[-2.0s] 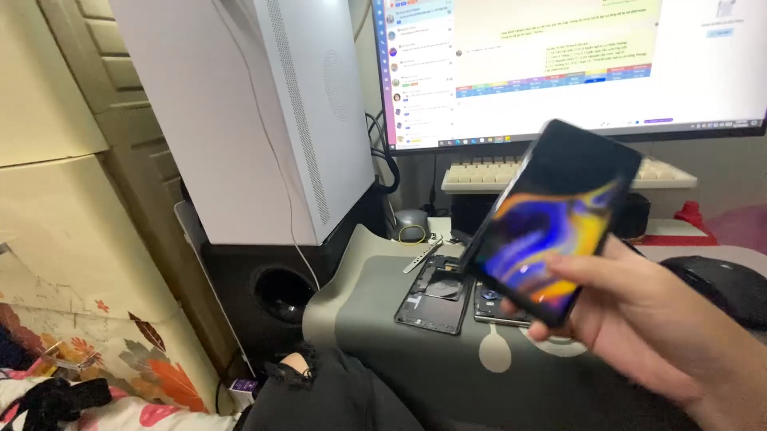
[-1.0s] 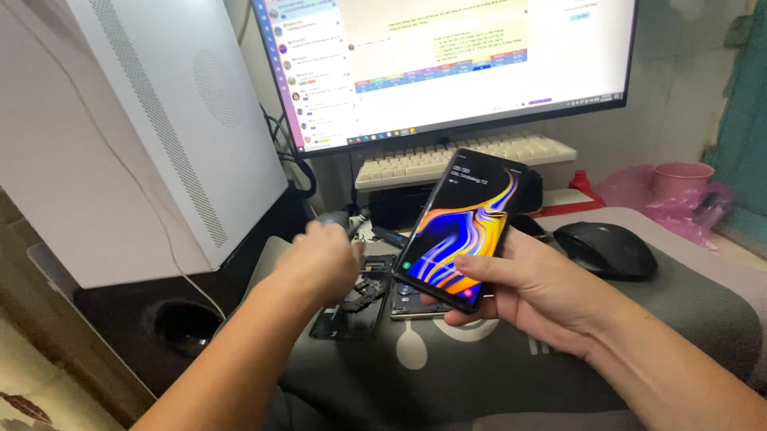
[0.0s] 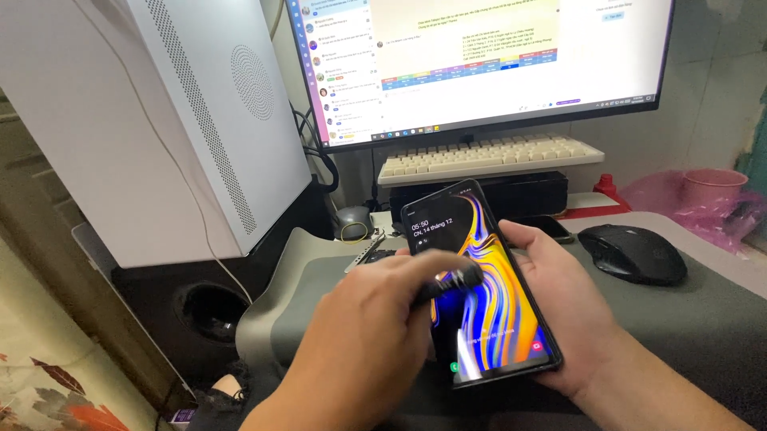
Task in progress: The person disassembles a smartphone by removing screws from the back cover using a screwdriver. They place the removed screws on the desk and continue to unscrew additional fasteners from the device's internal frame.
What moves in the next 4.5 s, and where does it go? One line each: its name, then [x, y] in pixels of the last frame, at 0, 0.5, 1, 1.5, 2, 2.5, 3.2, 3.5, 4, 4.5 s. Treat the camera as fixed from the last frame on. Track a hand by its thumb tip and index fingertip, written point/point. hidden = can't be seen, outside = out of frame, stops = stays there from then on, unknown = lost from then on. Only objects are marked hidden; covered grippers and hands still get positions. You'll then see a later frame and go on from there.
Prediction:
black smartphone with colorful wallpaper: [479, 283] [478, 283] [476, 290] [478, 289] [477, 290] [476, 291] [474, 284] [481, 295] [486, 298] [475, 283]
black precision screwdriver: [441, 285] [369, 287] [350, 298] [409, 319] [438, 314] [423, 301] [385, 306] [384, 321] [384, 324] [375, 314]
left hand: [426, 297]/[463, 265] [384, 285]/[413, 295] [375, 295]/[394, 311] [387, 343]/[453, 287] [397, 326]/[467, 284] [392, 320]/[449, 263] [419, 298]/[410, 313] [411, 312]/[421, 327] [424, 321]/[431, 340] [412, 304]/[429, 321]
right hand: [494, 223]/[443, 251] [491, 228]/[410, 246] [490, 232]/[411, 247] [496, 232]/[460, 254] [499, 226]/[451, 273] [500, 225]/[455, 267] [495, 237]/[412, 239] [487, 230]/[404, 260] [494, 239]/[405, 247] [485, 232]/[399, 244]

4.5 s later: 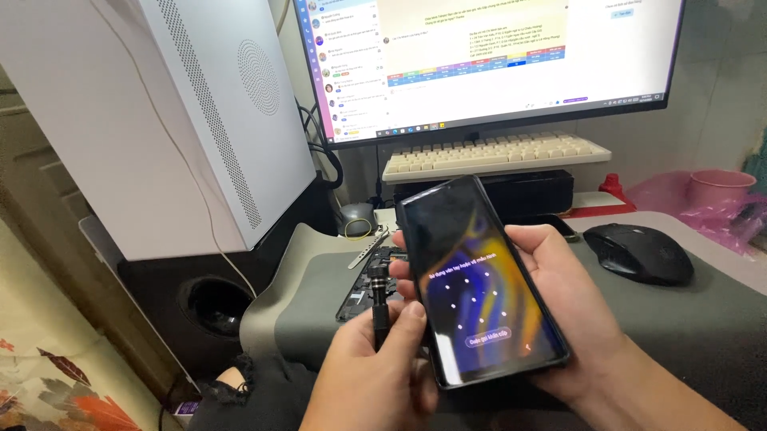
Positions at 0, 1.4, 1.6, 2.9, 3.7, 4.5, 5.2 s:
black smartphone with colorful wallpaper: [479, 281] [468, 292] [467, 296] outside stops
black precision screwdriver: [380, 311] [365, 224] [360, 226] hidden [373, 192] [359, 203] [360, 216]
left hand: [417, 301]/[434, 319] [422, 218]/[425, 230] [420, 223]/[405, 242] outside/[59, 420] [394, 203]/[362, 179] [374, 218]/[348, 175] [366, 228]/[346, 187]
right hand: [492, 230]/[405, 241] [472, 236]/[444, 243] [470, 238]/[437, 232] [476, 233]/[455, 222] [502, 308]/[494, 263] [491, 304]/[485, 265] [492, 305]/[487, 264]

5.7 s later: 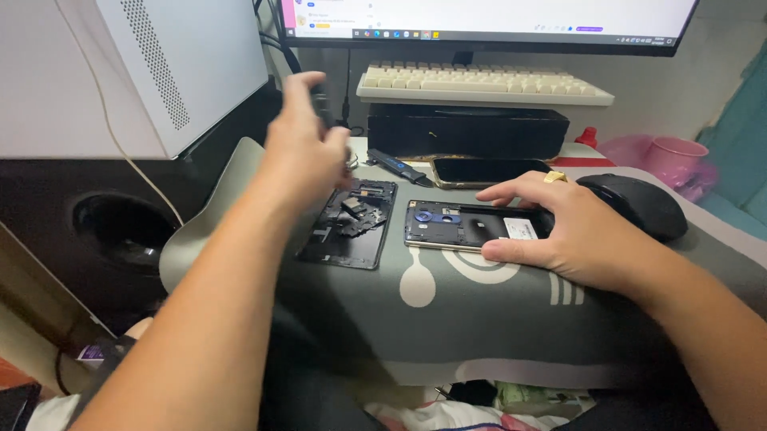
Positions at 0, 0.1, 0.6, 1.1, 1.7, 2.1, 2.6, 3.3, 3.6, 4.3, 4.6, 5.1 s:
black precision screwdriver: [326, 117] [299, 109] [352, 169] [363, 120] [370, 121] [371, 134] [394, 143] [420, 139] [416, 135] [420, 138] [412, 137] [399, 125]
black phone back cover with loose parts: [349, 224] [349, 224] [366, 211] [388, 172] [442, 167] stops
left hand: [337, 133]/[324, 81] [296, 134]/[304, 97] [390, 236]/[326, 187] [385, 186]/[352, 140] [362, 66]/[373, 110] [387, 152]/[379, 126] [408, 158]/[387, 92] [423, 142]/[430, 81] [422, 142]/[424, 82] [423, 148]/[429, 83] [417, 151]/[420, 80] [414, 149]/[379, 61]

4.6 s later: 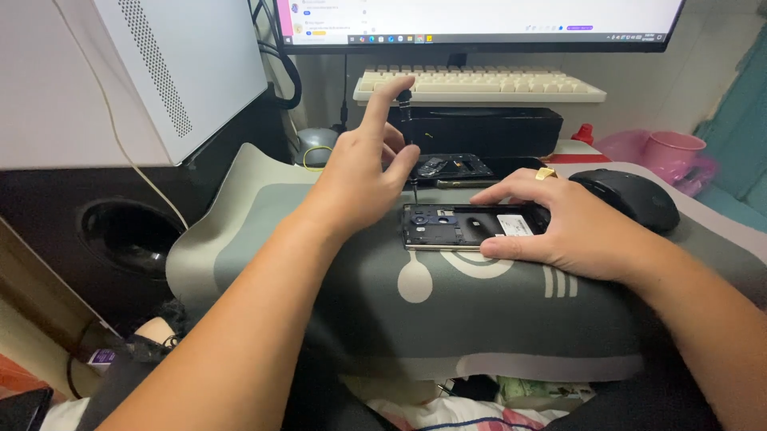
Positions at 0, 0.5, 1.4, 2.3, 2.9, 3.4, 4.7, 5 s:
black precision screwdriver: [407, 138] [395, 127] [377, 141] [407, 142] [404, 140] [364, 134] [427, 144] [446, 144]
left hand: [413, 151]/[413, 83] [410, 150]/[374, 66] [395, 163]/[372, 101] [403, 148]/[417, 90] [410, 158]/[412, 87] [376, 150]/[360, 137] [438, 164]/[423, 95] [439, 166]/[454, 90]
right hand: [483, 251]/[470, 208] [484, 250]/[470, 208] [475, 247]/[460, 210] [476, 246]/[461, 211] [476, 247]/[460, 212] [476, 246]/[464, 212] [474, 249]/[453, 217] [474, 249]/[453, 218]

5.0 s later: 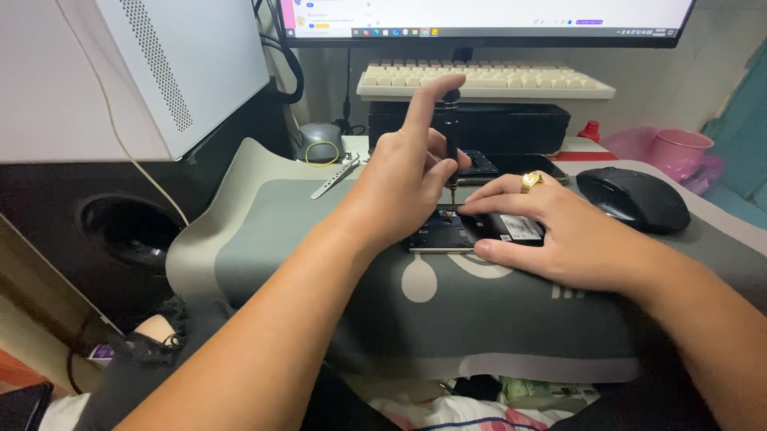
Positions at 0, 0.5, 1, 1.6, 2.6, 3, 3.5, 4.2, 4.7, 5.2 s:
black precision screwdriver: [452, 141] [456, 139] [455, 141] [440, 127] [334, 104] [430, 143] [399, 141] [382, 129] [380, 126] [394, 135]
opened phone with exposed internal frame: [476, 227] [476, 227] [476, 227] [476, 227] [476, 227] [476, 227] [476, 227] [521, 258] [478, 236] [479, 230]
left hand: [444, 163]/[461, 85] [462, 149]/[469, 85] [458, 153]/[465, 85] [448, 155]/[436, 64] [355, 122]/[341, 110] [440, 166]/[428, 92] [410, 164]/[400, 93] [392, 140]/[371, 76] [391, 140]/[369, 76] [404, 151]/[389, 87]
right hand: [478, 249]/[457, 216] [478, 249]/[458, 216] [478, 248]/[458, 216] [479, 247]/[459, 218] [480, 242]/[467, 213] [480, 237]/[468, 215] [480, 237]/[470, 215] [503, 224]/[500, 192] [475, 251]/[465, 201] [471, 256]/[461, 208]

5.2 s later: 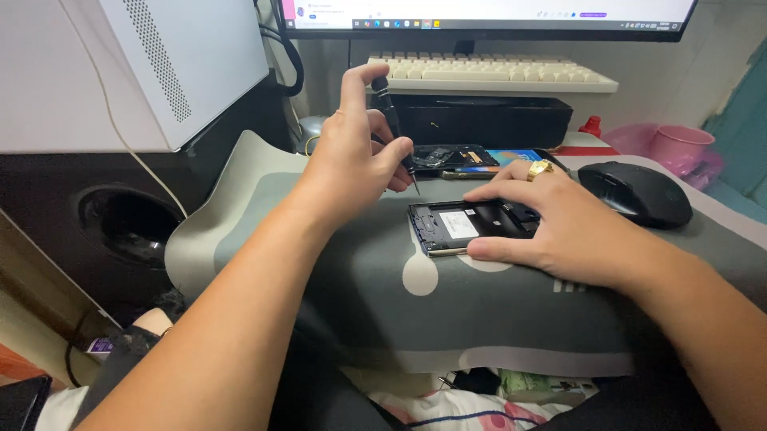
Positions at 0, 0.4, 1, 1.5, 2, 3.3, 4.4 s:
black precision screwdriver: [394, 128] [412, 133] [438, 132] [435, 133] [435, 133] [418, 130] [395, 118]
left hand: [404, 144]/[390, 79] [420, 150]/[409, 86] [426, 154]/[450, 76] [438, 136]/[445, 74] [430, 139]/[447, 75] [427, 151]/[418, 76] [409, 140]/[401, 103]

